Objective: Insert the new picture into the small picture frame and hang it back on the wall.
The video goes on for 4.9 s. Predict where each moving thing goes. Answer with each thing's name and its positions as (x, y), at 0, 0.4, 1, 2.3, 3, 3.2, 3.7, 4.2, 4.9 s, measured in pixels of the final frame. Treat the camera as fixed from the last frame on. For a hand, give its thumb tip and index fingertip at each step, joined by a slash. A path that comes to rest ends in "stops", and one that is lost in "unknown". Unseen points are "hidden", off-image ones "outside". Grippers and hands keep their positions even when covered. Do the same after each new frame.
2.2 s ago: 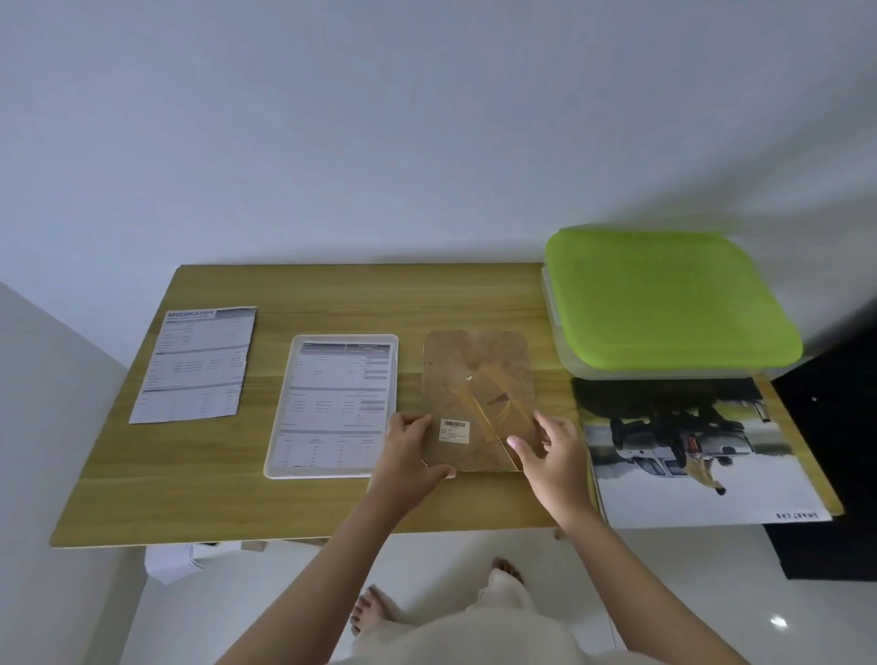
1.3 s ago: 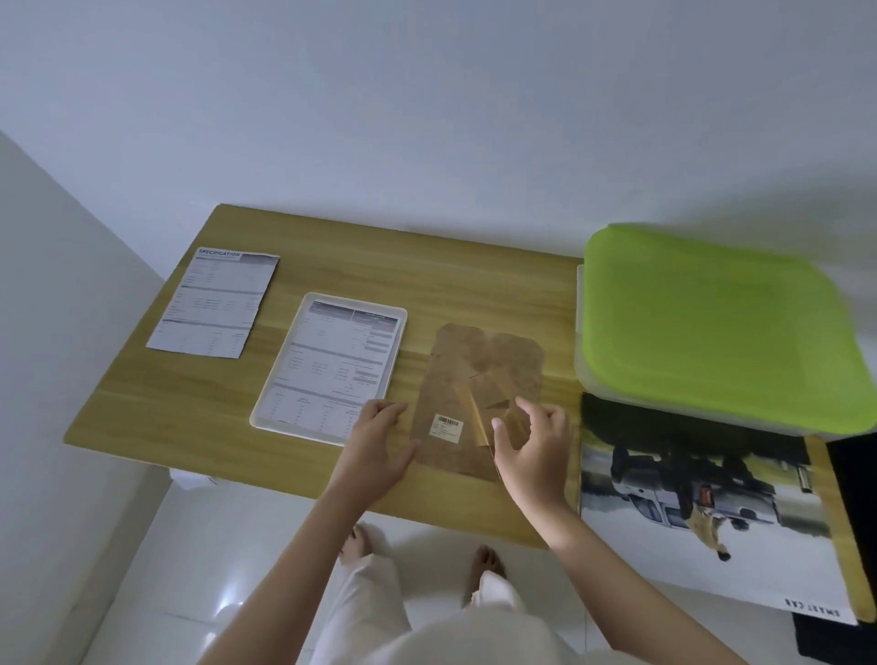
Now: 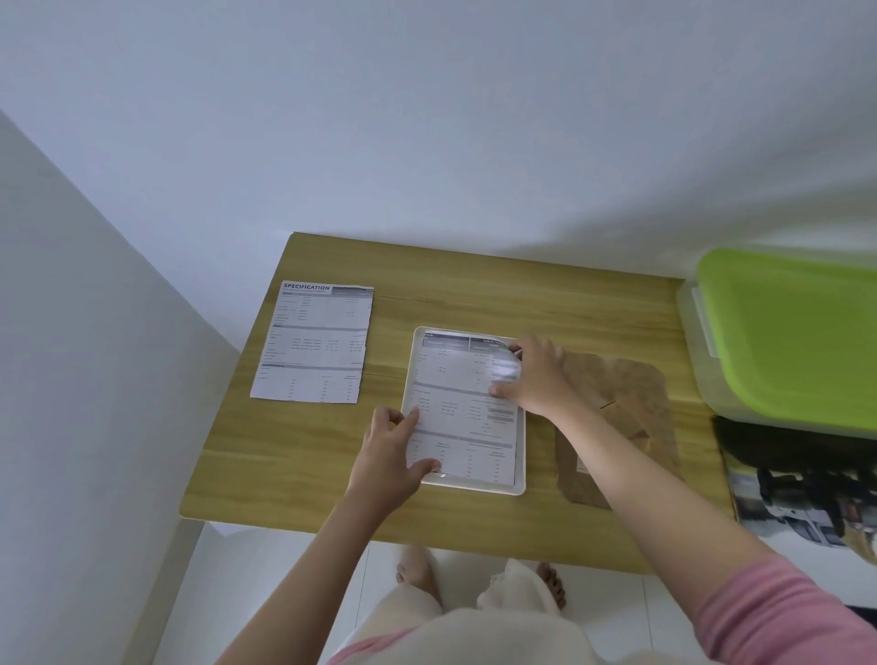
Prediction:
printed specification sheet: (466, 407) (465, 401) (543, 419) (767, 501) (767, 496) (775, 492) stops
left hand: (439, 457)/(412, 400) (437, 458)/(406, 399) (500, 476)/(487, 424) (765, 571)/(732, 505) (769, 565)/(735, 503) (762, 556)/(727, 498) (458, 449)/(436, 418) (288, 396)/(259, 365) (285, 395)/(269, 353)
right hand: (487, 388)/(506, 349) (498, 384)/(516, 341) (579, 400)/(602, 365) (805, 505)/(817, 479) (807, 502)/(819, 476) (814, 497)/(826, 470) (558, 408)/(566, 383) (355, 323)/(376, 298) (343, 318)/(343, 296)

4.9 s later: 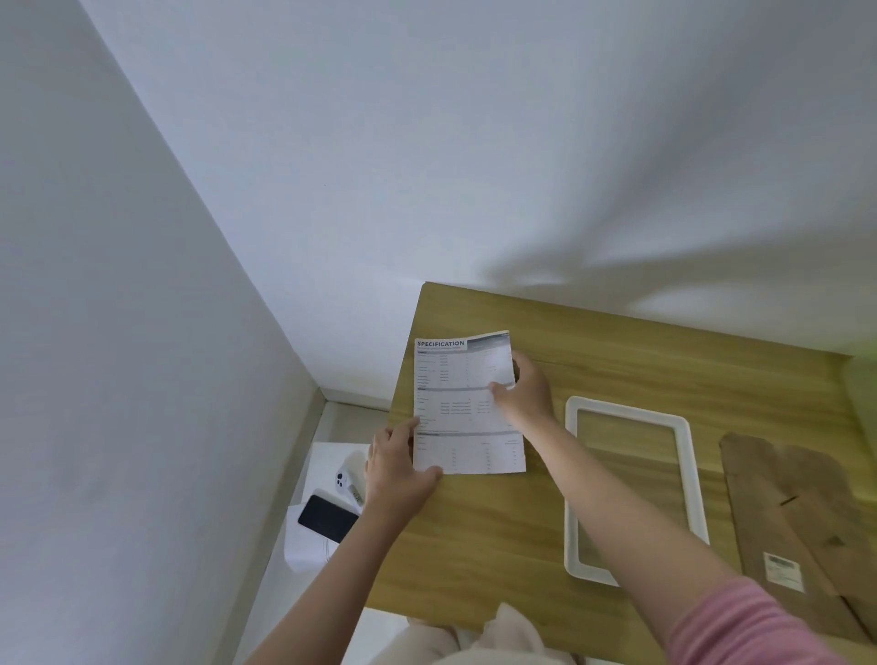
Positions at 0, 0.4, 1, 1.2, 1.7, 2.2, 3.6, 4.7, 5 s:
brown cardboard frame backing: (802, 532) (802, 532) (802, 532) (802, 532) (802, 532) (802, 532) (673, 516) (634, 494) (634, 494)
specification sheet with truck picture: (466, 404) (525, 417) (639, 502) (643, 503) (649, 506) (663, 511) (663, 511) hidden hidden
left hand: (442, 468)/(419, 418) (483, 478)/(475, 430) (589, 560)/(585, 503) (593, 557)/(587, 497) (603, 557)/(586, 500) (777, 604)/(739, 558) (636, 580)/(604, 521) (582, 536)/(570, 502) (579, 539)/(575, 496)
right hand: (495, 384)/(493, 360) (556, 396)/(572, 363) (669, 492)/(683, 460) (672, 497)/(690, 462) (683, 492)/(693, 463) (863, 568)/(871, 539) (730, 564)/(739, 512) (684, 543)/(698, 499) (685, 549)/(700, 501)

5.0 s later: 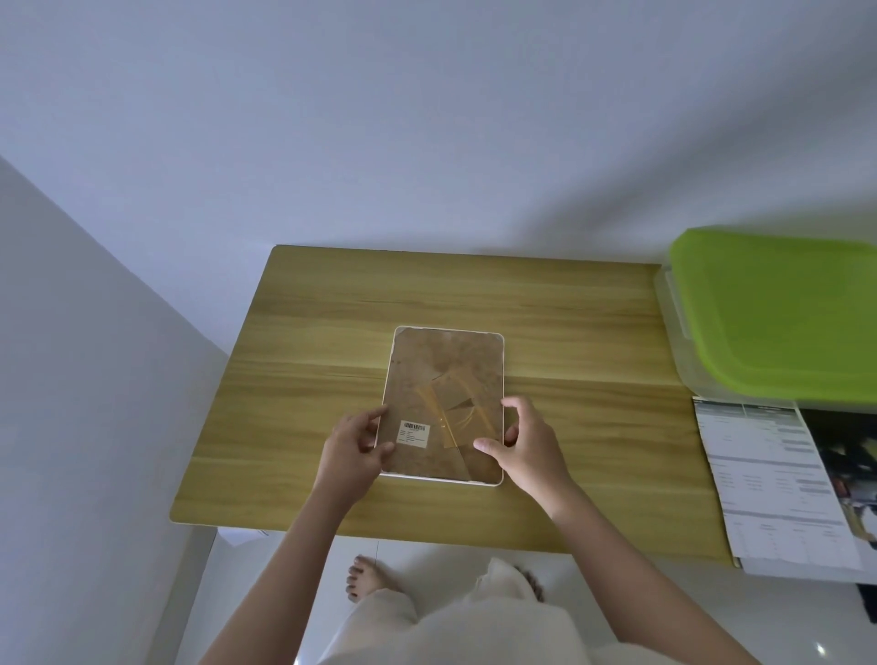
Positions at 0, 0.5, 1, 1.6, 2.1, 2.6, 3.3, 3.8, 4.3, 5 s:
brown cardboard frame backing: (444, 403) (444, 403) (443, 401) (444, 402) (460, 410) (528, 344) hidden hidden hidden hidden
small white picture frame: (444, 403) (444, 403) (443, 401) (444, 401) (460, 411) (521, 358) (578, 387) (646, 286) outside hidden
specification sheet with truck picture: hidden hidden hidden hidden hidden hidden (581, 382) (650, 283) outside hidden
left hand: (391, 447)/(388, 411) (391, 450)/(393, 407) (392, 451)/(398, 368) (391, 453)/(394, 361) (392, 464)/(400, 396) (500, 442)/(497, 372) (521, 405)/(476, 359) (527, 341)/(533, 286) outside unknown
right hand: (476, 441)/(500, 401) (475, 450)/(497, 357) (472, 451)/(489, 343) (471, 452)/(490, 350) (494, 465)/(512, 373) (518, 378)/(550, 292) (629, 374)/(646, 309) (724, 285)/(729, 230) outside unknown

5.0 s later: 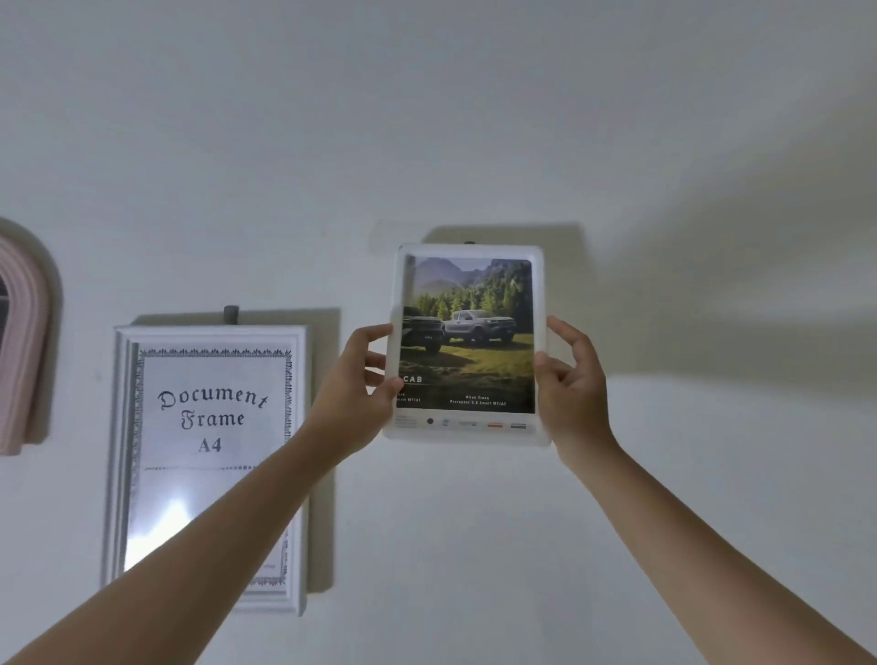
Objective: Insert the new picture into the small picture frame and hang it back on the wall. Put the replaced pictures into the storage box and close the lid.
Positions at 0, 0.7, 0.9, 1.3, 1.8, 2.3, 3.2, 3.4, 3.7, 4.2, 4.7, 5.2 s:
left hand: (401, 375)/(392, 324) (403, 390)/(400, 339) (402, 392)/(398, 340) (404, 398)/(386, 348) (417, 598)/(390, 540) outside outside outside outside outside outside outside
right hand: (539, 354)/(542, 321) (532, 375)/(538, 345) (532, 378)/(538, 348) (522, 392)/(543, 361) (548, 586)/(573, 529) outside outside outside outside outside outside outside

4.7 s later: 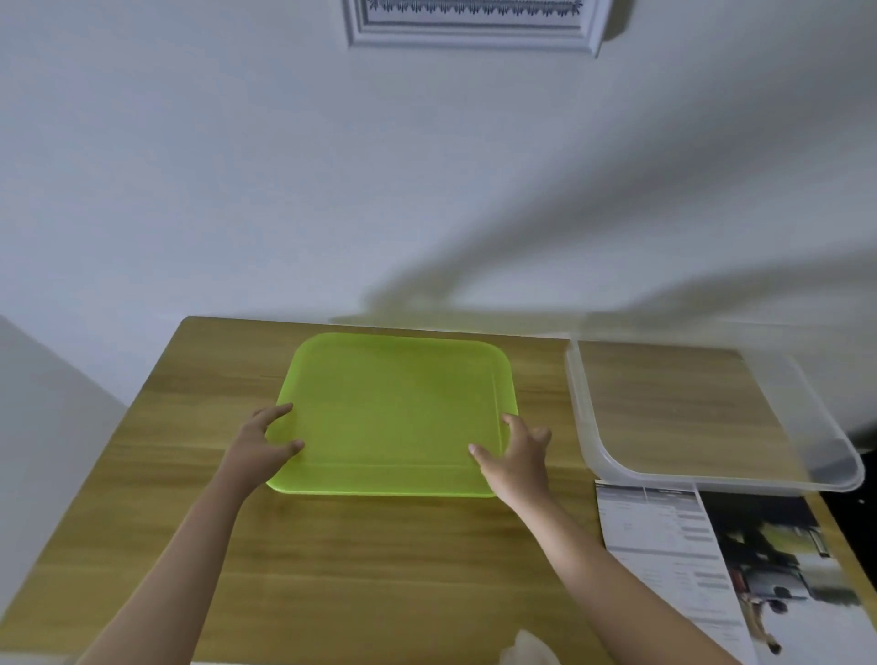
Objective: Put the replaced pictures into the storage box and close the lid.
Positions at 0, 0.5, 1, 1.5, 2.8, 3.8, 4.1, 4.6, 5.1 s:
printed specification sheet: (671, 565) (671, 565) (671, 565) (671, 565) (746, 615) (677, 419) (643, 402) (637, 398) (632, 400)
large car picture: (767, 576) (767, 576) (767, 576) (767, 576) (820, 615) (754, 422) (710, 412) stops
left hand: (302, 447)/(293, 408) (307, 437)/(295, 399) (441, 491)/(431, 455) (640, 620)/(613, 573) (722, 641)/(685, 573) (653, 432)/(631, 386) (623, 396)/(607, 360) (632, 398)/(607, 365) (622, 402)/(598, 374)
right hand: (470, 442)/(503, 411) (468, 439)/(497, 410) (555, 532)/(565, 497) outside outside (769, 479)/(859, 482) (711, 447)/(784, 456) (702, 437)/(749, 437) (684, 436)/(708, 409)

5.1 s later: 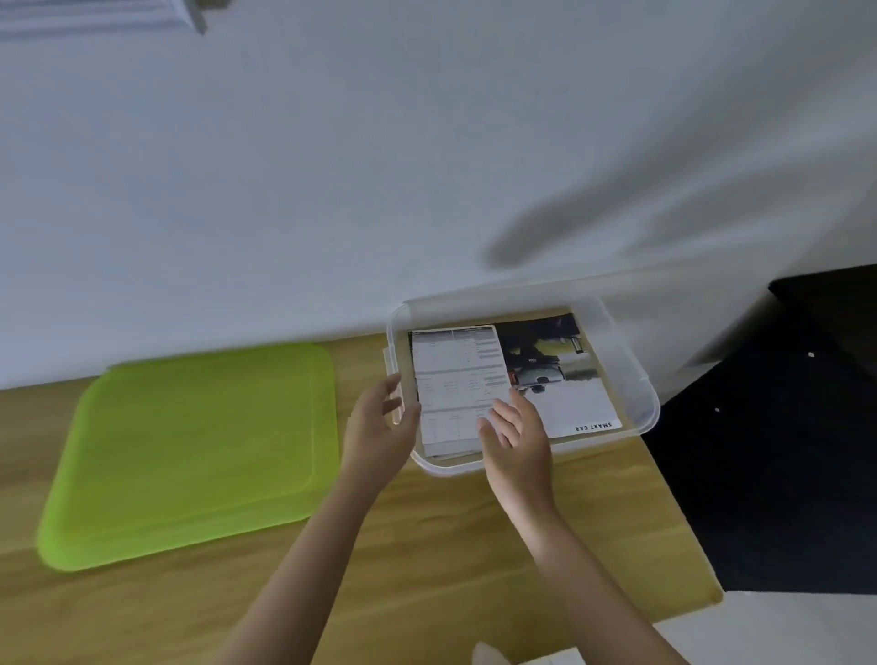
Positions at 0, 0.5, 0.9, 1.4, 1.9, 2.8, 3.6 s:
green plastic box lid: (199, 450) (199, 450) (197, 449) (200, 432) (401, 388) (518, 372) (518, 374)
left hand: (417, 402)/(398, 374) (185, 469)/(166, 449) (102, 488)/(76, 465) (81, 472)/(61, 441) (283, 420)/(261, 386) (427, 398)/(396, 370) (434, 405)/(408, 372)
right hand: (477, 423)/(505, 386) (292, 454)/(315, 415) (268, 455)/(323, 417) (278, 445)/(337, 397) (480, 401)/(530, 352) (587, 377)/(621, 341) (590, 382)/(618, 348)

